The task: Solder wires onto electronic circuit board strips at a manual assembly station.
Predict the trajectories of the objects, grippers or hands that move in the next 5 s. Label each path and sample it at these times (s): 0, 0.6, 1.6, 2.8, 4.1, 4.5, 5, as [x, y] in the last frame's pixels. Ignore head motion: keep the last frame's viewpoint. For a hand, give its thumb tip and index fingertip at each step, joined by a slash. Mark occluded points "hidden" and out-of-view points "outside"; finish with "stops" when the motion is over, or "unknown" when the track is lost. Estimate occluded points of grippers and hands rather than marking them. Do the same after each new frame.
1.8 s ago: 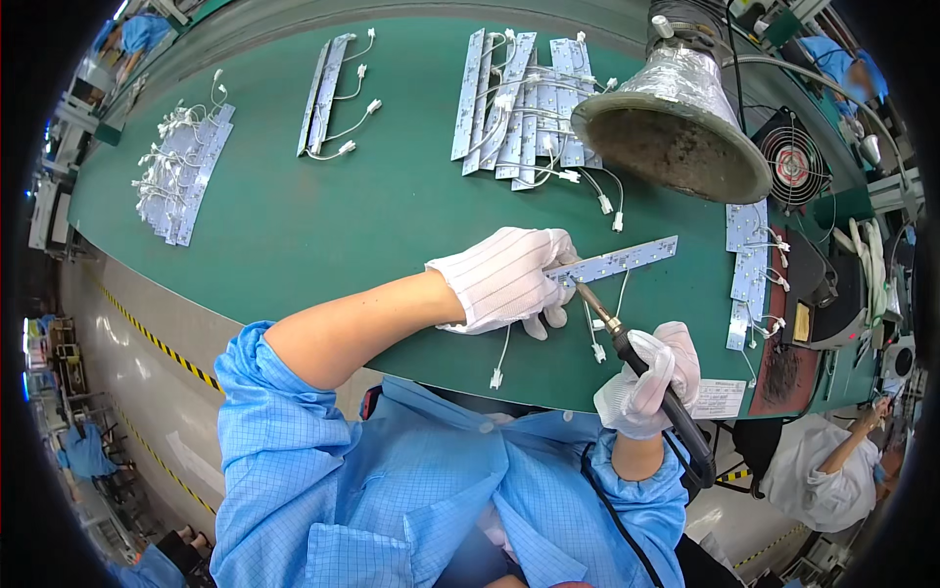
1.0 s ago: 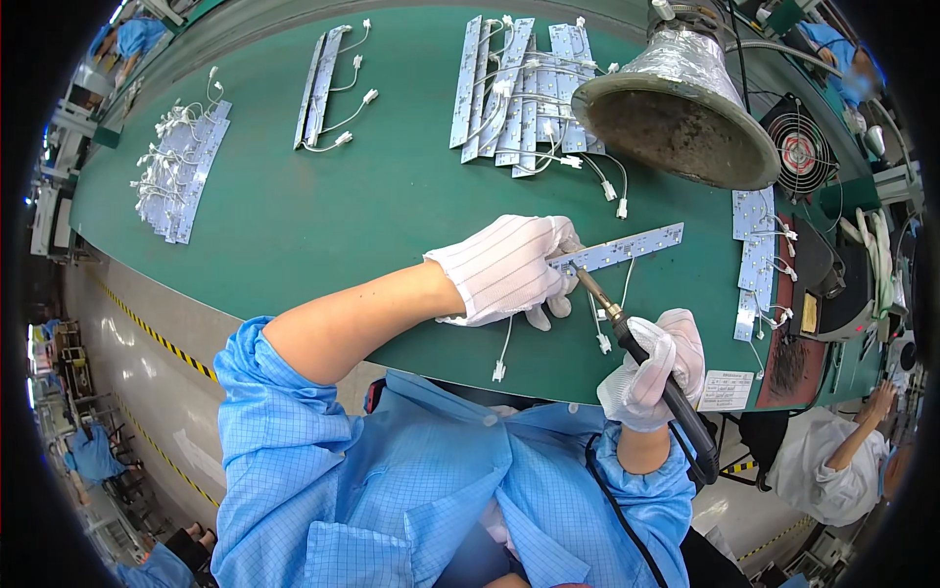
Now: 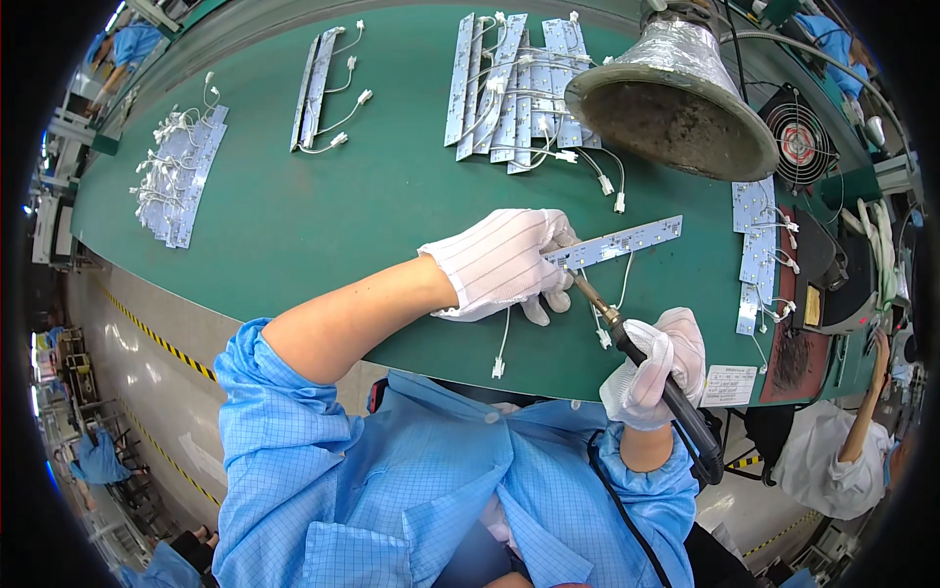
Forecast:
soldering iron with black handle: [648, 363] [678, 348] [659, 357] [659, 357] [668, 349] stops
pale blue circuit strip with wires: [567, 259] [556, 292] [553, 275] [551, 273] [506, 314] stops
left hand: [558, 270]/[564, 262] [518, 314]/[496, 252] [573, 280]/[561, 254] [571, 277]/[557, 257] [573, 280]/[577, 257] stops
right hand: [648, 350]/[651, 344] [675, 334]/[704, 327] [660, 344]/[669, 340] [667, 338]/[672, 338] [670, 338]/[694, 326] [665, 336]/[678, 326] [667, 340]/[671, 330]

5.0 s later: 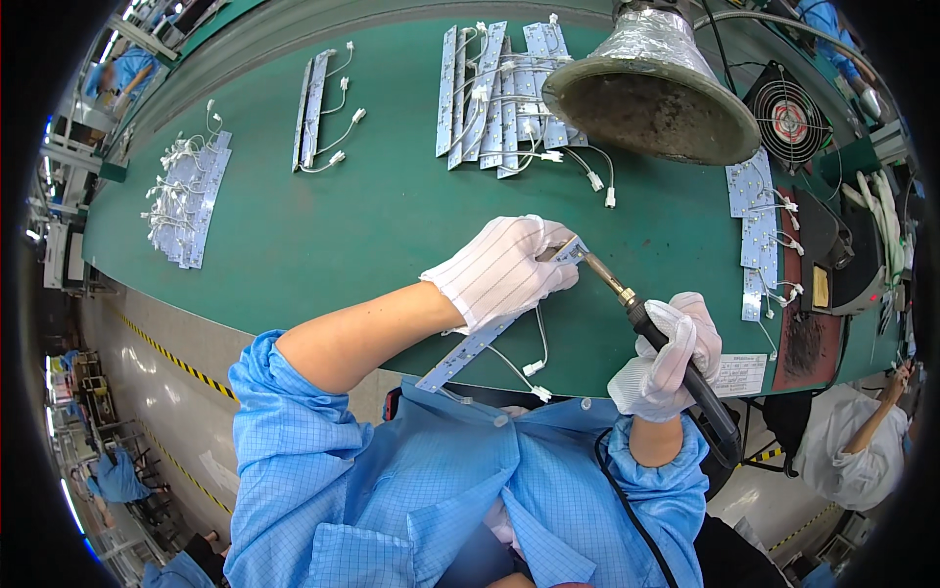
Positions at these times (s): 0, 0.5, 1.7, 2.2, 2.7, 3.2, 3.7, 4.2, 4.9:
soldering iron with black handle: [660, 340] [667, 344] [680, 323] [674, 309] [671, 323] [689, 307] [702, 303] [637, 339] [636, 339]
pale blue circuit strip with wires: [502, 316] [502, 314] [461, 290] [293, 116] stops
pale blue circuit strip with wires: [446, 91] [446, 91] [446, 91] [446, 91] [438, 87] [341, 23] [558, 271] [554, 255] [554, 256]
left hand: [566, 284]/[574, 258] [567, 271]/[565, 256] [454, 337]/[458, 274] [281, 113]/[285, 125] [463, 121]/[421, 121] [361, 48]/[379, 30] [556, 304]/[563, 267] [551, 267]/[549, 247] [551, 268]/[549, 249]
right hand: [665, 330]/[668, 320] [665, 323]/[686, 321] [688, 327]/[693, 305] [672, 295]/[701, 286] [654, 301]/[665, 284] [684, 291]/[684, 265] [680, 292]/[691, 272] [635, 327]/[639, 317] [631, 327]/[638, 312]

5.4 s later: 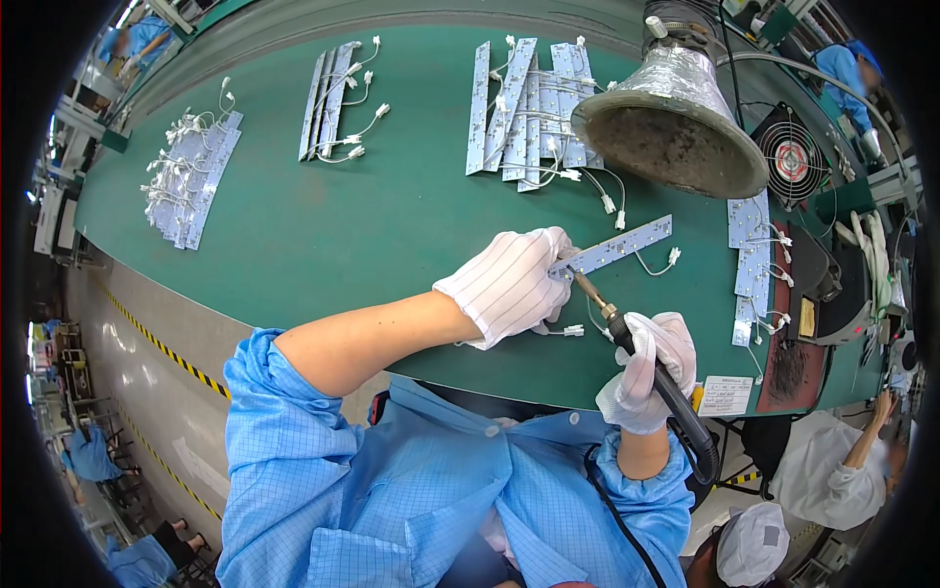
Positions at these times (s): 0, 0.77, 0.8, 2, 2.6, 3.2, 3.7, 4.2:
pale blue circuit strip with wires: [566, 269] [566, 266] [566, 267] [549, 277] stops
right hand: [641, 348]/[643, 325] [637, 349]/[641, 331] [637, 350]/[641, 331] [649, 350]/[662, 337] [652, 351]/[657, 329] [656, 352]/[660, 329] [652, 355]/[659, 332] [648, 348]/[658, 340]

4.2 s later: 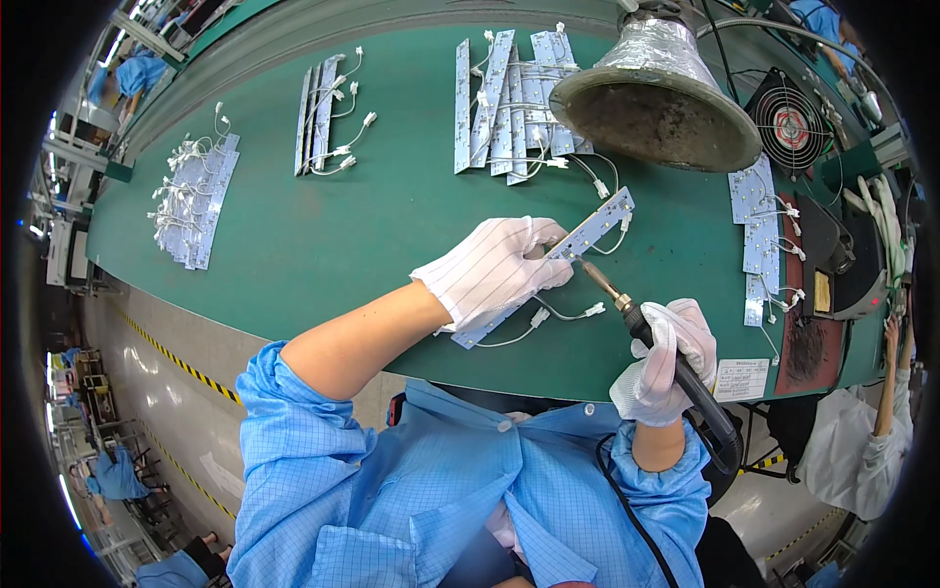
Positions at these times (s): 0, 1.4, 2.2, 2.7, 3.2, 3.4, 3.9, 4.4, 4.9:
soldering iron with black handle: [656, 344] [659, 340] [667, 341] [662, 338] [660, 341] [676, 337] [678, 332] stops
pale blue circuit strip with wires: [545, 269] [504, 315] [503, 311] [503, 310] [502, 312] [493, 311] [355, 198] [314, 116] [308, 117]
left hand: [563, 277]/[560, 253] [572, 274]/[566, 260] [572, 275]/[563, 257] [574, 271]/[560, 264] [575, 271]/[562, 260] [532, 271]/[512, 201] [338, 208]/[353, 178] [297, 120]/[291, 114] [287, 93]/[285, 86]
right hand: [651, 334]/[659, 326] [665, 340]/[666, 315] [667, 341]/[668, 316] [654, 335]/[667, 318] [663, 339]/[666, 313] [663, 329]/[681, 314] [683, 324]/[681, 302] [682, 311]/[670, 297] [667, 313]/[661, 292]

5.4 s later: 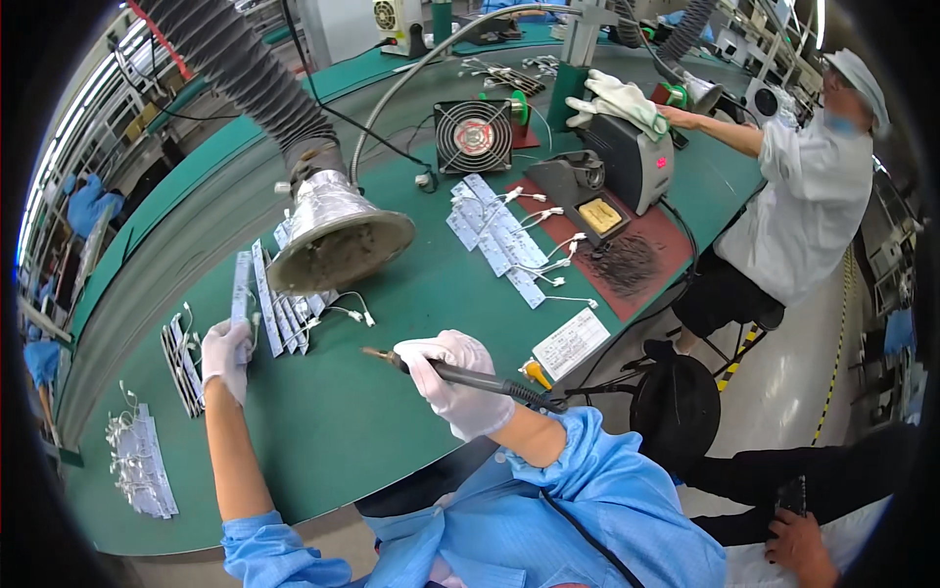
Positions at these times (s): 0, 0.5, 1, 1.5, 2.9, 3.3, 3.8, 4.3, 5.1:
soldering iron with black handle: [448, 373] [467, 338] [448, 380] [446, 381] [446, 386] [441, 388] [459, 370] [451, 381] [435, 388]
pale blue circuit strip with wires: [239, 306] [310, 374] [372, 375] [372, 374] [372, 373] [372, 372] [368, 405] [365, 390] [364, 391]
left hand: [246, 325]/[247, 326] [268, 408]/[284, 380] [378, 389]/[370, 363] [376, 385]/[369, 361] [374, 385]/[368, 365] [377, 384]/[368, 362] [375, 422]/[346, 400] [374, 383]/[368, 374] [375, 385]/[368, 376]
right hand: [418, 373]/[402, 350] [452, 334]/[442, 319] [442, 376]/[432, 365] [440, 384]/[433, 367] [440, 385]/[429, 375] [437, 384]/[429, 370] [452, 365]/[443, 353] [452, 373]/[440, 361] [430, 387]/[422, 371]

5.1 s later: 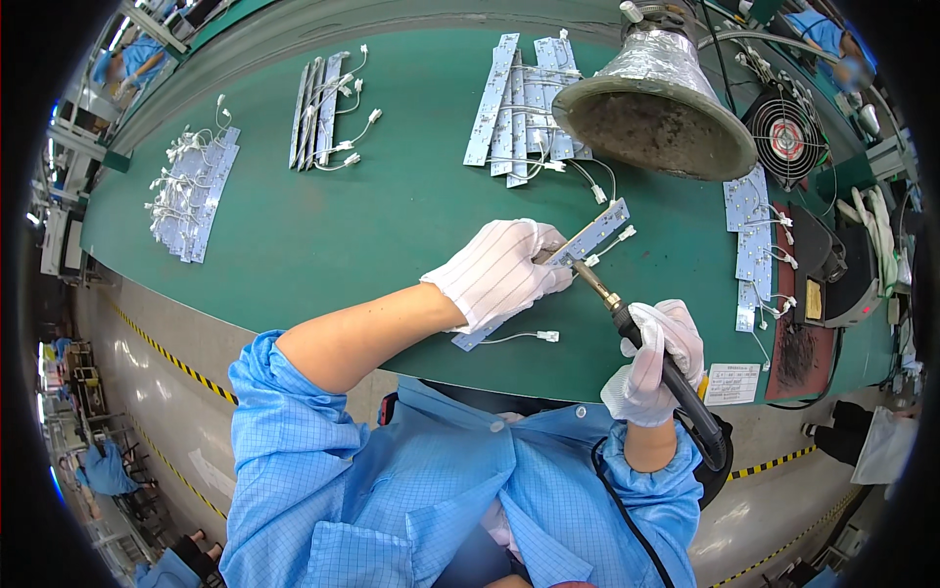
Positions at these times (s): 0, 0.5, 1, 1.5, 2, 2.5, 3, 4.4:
soldering iron with black handle: [646, 345] [652, 349] [652, 347] [676, 343] [667, 343] [656, 346] stops
pale blue circuit strip with wires: [543, 275] [543, 272] [542, 273] [499, 305] [495, 311] [497, 313] [496, 310] [487, 297]
left hand: [564, 279]/[553, 259] [566, 277]/[554, 260] [564, 277]/[552, 262] [544, 300]/[504, 253] [570, 274]/[560, 255] [572, 276]/[560, 258] [571, 272]/[559, 259] [562, 263]/[554, 247]
right hand: [638, 338]/[651, 320] [653, 340]/[654, 318] [648, 341]/[651, 318] [672, 338]/[679, 320] [669, 339]/[661, 322] [649, 334]/[656, 322] stops

